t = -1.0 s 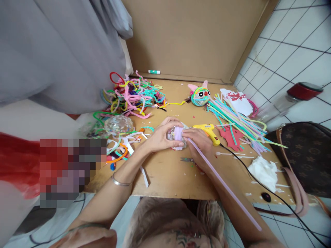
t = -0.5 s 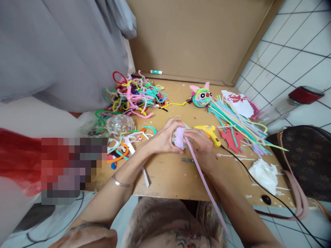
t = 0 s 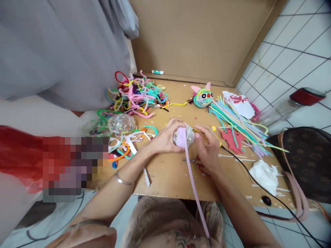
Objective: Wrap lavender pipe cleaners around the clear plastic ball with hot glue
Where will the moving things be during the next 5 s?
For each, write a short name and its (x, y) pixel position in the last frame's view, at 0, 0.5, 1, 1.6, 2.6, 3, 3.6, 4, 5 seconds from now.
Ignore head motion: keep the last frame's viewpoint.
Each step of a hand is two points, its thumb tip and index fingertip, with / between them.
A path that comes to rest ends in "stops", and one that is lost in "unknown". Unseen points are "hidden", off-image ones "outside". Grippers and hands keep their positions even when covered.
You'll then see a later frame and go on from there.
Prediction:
clear plastic ball: (184, 136) (189, 135) (189, 139) (188, 141) (190, 144) (189, 144) (186, 137) (183, 137) (180, 134)
lavender pipe cleaner strip: (192, 180) (187, 171) (188, 173) (188, 175) (188, 179) (187, 179) (185, 174) (139, 176) (146, 160)
left hand: (183, 150)/(186, 129) (186, 148)/(194, 142) (188, 152)/(195, 141) (185, 151)/(195, 141) (187, 153)/(196, 146) (187, 153)/(196, 146) (185, 151)/(189, 132) (183, 147)/(182, 125) (181, 139)/(179, 121)
right hand: (197, 134)/(193, 128) (206, 136)/(199, 120) (201, 136)/(191, 128) (197, 134)/(195, 130) (194, 137)/(199, 132) (194, 137)/(199, 132) (206, 127)/(209, 125) (201, 131)/(203, 128) (202, 162)/(199, 154)

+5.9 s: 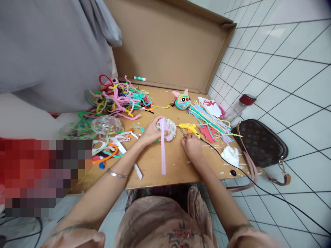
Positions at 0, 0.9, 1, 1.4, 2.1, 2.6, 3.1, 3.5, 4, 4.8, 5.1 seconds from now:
lavender pipe cleaner strip: (163, 147) (170, 146) (166, 146) (166, 147) (157, 153) (153, 153) (152, 157) (151, 158) (153, 156) (188, 166) (218, 139)
yellow hot glue gun: (190, 128) (210, 106) (217, 101) (195, 131) (195, 127) (192, 127) (191, 127) (199, 123) (195, 125) (199, 125) (199, 125)
red-handled scissors: (185, 135) (193, 132) stops
left hand: (169, 132)/(164, 119) (170, 132)/(165, 119) (169, 131)/(165, 119) (169, 131)/(164, 118) (169, 132)/(164, 118) (169, 132)/(164, 118) (169, 132)/(164, 118) (169, 132)/(164, 118) (169, 132)/(164, 118) (169, 139)/(171, 123) (170, 139)/(170, 122)
right hand: (184, 138)/(187, 137) (216, 116)/(211, 115) (223, 112)/(218, 109) (203, 137)/(202, 132) (199, 134)/(203, 128) (197, 133)/(197, 125) (196, 133)/(198, 127) (203, 131)/(205, 124) (197, 132)/(197, 123) (171, 131)/(168, 123) (177, 126)/(172, 124)

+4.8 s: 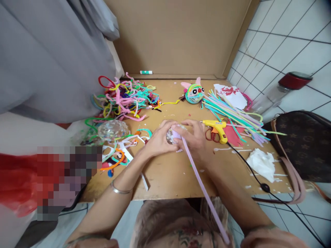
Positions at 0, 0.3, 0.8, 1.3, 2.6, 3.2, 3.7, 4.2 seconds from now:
lavender pipe cleaner strip: (200, 183) (245, 149) (211, 164) (136, 165) (133, 143) (133, 153) (131, 164) (138, 171)
yellow hot glue gun: (217, 127) (217, 127) (217, 127) (217, 127) (216, 124) (215, 116) (203, 122) (203, 122)
left hand: (177, 144)/(179, 125) (179, 144)/(178, 124) (176, 141)/(175, 122) (173, 139)/(173, 121) (177, 143)/(173, 122) (176, 144)/(174, 122) (176, 147)/(176, 124) (177, 148)/(177, 124)
right hand: (178, 137)/(173, 127) (186, 130)/(179, 128) (185, 131)/(182, 123) (174, 142)/(178, 119) (211, 125)/(221, 126) (207, 122)/(218, 118) (201, 129)/(207, 128) (202, 129)/(207, 128)

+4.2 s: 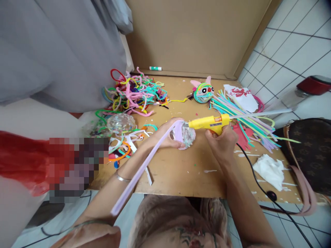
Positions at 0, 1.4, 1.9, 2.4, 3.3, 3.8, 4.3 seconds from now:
lavender pipe cleaner strip: (143, 166) (144, 165) (145, 166) (145, 166) (135, 150) (146, 148) (232, 153)
yellow hot glue gun: (212, 123) (211, 123) (212, 123) (215, 121) (224, 127) (224, 130) (224, 130)
right hand: (210, 130)/(214, 129) (210, 131)/(214, 127) (210, 132)/(214, 129) (210, 129)/(216, 128) (221, 129)/(230, 132) (208, 130)/(209, 119) (185, 128)/(178, 126)

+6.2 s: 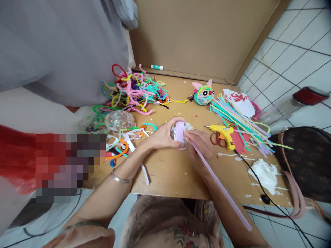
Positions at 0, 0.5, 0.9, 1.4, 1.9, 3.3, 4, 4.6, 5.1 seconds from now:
lavender pipe cleaner strip: (216, 178) (215, 178) (215, 177) (214, 177) (212, 177) (211, 177) (210, 176) (210, 177) (184, 172)
right hand: (188, 140)/(183, 136) (188, 139)/(183, 135) (188, 138)/(183, 135) (189, 138)/(185, 136) (190, 137)/(184, 134) (189, 139)/(183, 137) (189, 139)/(182, 136) (189, 140)/(182, 136) (200, 139)/(192, 130)

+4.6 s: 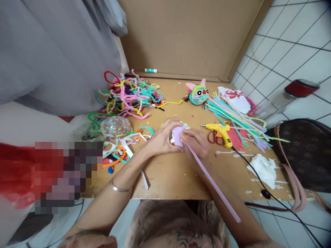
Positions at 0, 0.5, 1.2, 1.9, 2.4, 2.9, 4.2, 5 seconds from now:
clear plastic ball: (179, 136) (181, 135) (188, 141) (189, 142) (187, 140) (181, 138) (177, 135) (168, 126)
lavender pipe cleaner strip: (208, 176) (183, 173) (187, 172) (188, 173) (187, 169) (156, 169) (145, 124) (108, 105)
left hand: (183, 150)/(183, 126) (181, 147)/(183, 127) (186, 154)/(192, 144) (186, 155)/(192, 145) (186, 153)/(191, 140) (182, 145)/(179, 125) (175, 134)/(176, 123) (162, 123)/(167, 113)
right hand: (184, 140)/(178, 137) (196, 139)/(187, 131) (197, 126)/(194, 125) (195, 130)/(195, 125) (193, 128)/(193, 125) (196, 126)/(191, 128) (199, 124)/(193, 131) (196, 131)/(199, 117)

